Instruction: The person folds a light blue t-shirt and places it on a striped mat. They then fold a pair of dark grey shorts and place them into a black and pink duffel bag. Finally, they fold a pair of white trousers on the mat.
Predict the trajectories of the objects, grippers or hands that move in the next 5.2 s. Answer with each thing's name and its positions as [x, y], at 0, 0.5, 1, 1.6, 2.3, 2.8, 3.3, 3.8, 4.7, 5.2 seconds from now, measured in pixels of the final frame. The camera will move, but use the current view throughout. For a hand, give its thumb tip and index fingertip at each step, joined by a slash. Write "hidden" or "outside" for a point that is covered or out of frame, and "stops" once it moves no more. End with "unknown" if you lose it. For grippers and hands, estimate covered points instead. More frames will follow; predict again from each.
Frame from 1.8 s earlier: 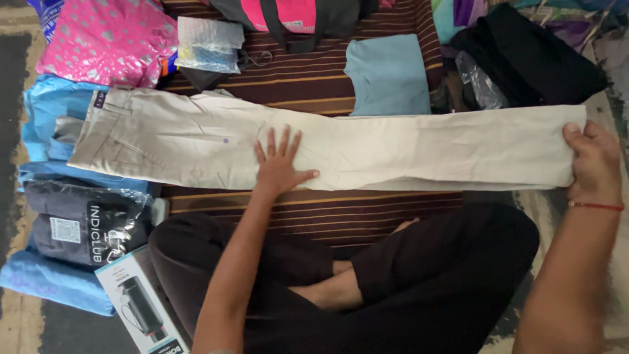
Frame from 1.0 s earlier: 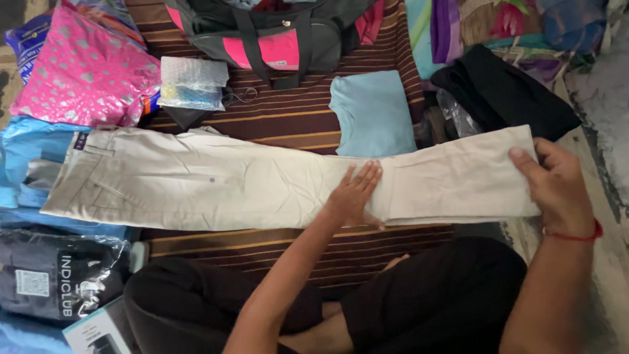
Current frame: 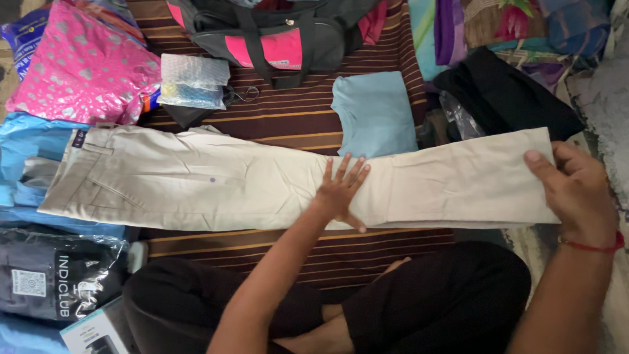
white trousers: [293, 188] [281, 194] [240, 177] [224, 172] [211, 182] [211, 182] [211, 182] [211, 182] [279, 174] [293, 178]
left hand: [363, 232]/[366, 166] [397, 248]/[366, 186] [393, 230]/[366, 202] [277, 192]/[267, 189] [269, 183]/[249, 165] [288, 175]/[277, 148] [268, 162]/[261, 137] [264, 170]/[245, 144] [299, 185]/[282, 159] [312, 191]/[296, 160]
right hand: [527, 154]/[528, 157] [465, 126]/[464, 128] [319, 104]/[327, 92] [350, 175]/[353, 159] [309, 201]/[318, 170] [303, 196]/[302, 165] [270, 182]/[270, 153] [311, 197]/[317, 167] [405, 172]/[399, 144] [376, 181]/[373, 168]

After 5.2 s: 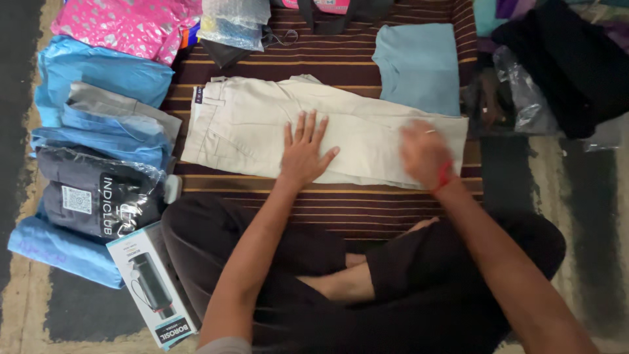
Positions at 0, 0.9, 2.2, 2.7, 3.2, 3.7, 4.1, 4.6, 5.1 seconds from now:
left hand: [337, 149]/[325, 117] [295, 75]/[297, 70] [302, 110]/[302, 87] [293, 141]/[276, 94] [238, 161]/[201, 102] [342, 136]/[340, 113] [346, 144]/[337, 114] [342, 143]/[333, 113] [340, 144]/[332, 114]
right hand: [405, 146]/[403, 132] [290, 133]/[305, 93] [291, 141]/[304, 103] [327, 151]/[339, 114] [327, 154]/[340, 117] [339, 151]/[344, 117] [371, 136]/[411, 114] [413, 122]/[457, 113] [438, 131]/[451, 120]

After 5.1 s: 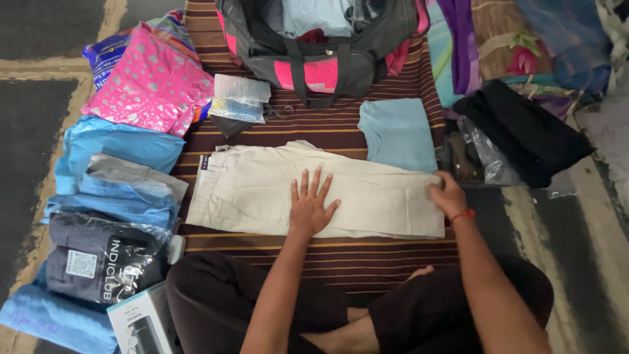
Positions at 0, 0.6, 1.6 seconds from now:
white trousers: [314, 193] [320, 190] [334, 182]
left hand: [338, 200]/[330, 174] [338, 201]/[329, 174] [375, 233]/[346, 185]
right hand: [427, 184]/[437, 173] [433, 166]/[445, 175] [452, 154]/[448, 159]

